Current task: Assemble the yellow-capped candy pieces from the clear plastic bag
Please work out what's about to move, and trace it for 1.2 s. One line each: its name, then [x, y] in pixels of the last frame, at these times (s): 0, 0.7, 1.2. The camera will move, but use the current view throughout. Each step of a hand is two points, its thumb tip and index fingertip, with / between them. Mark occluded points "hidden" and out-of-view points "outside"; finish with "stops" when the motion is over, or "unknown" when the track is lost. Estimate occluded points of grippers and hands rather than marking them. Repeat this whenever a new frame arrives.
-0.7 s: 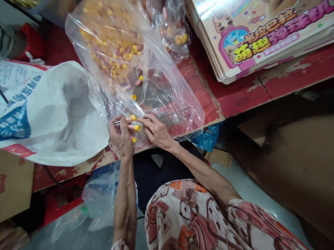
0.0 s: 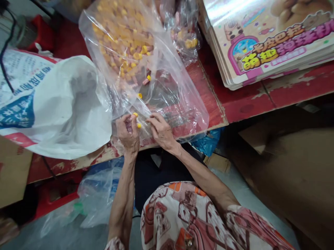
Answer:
left hand: [133, 118]/[130, 116] [138, 120]/[137, 119] [147, 124]/[146, 121]
right hand: [151, 122]/[144, 122] [154, 125]/[147, 124] [149, 127]/[146, 116]

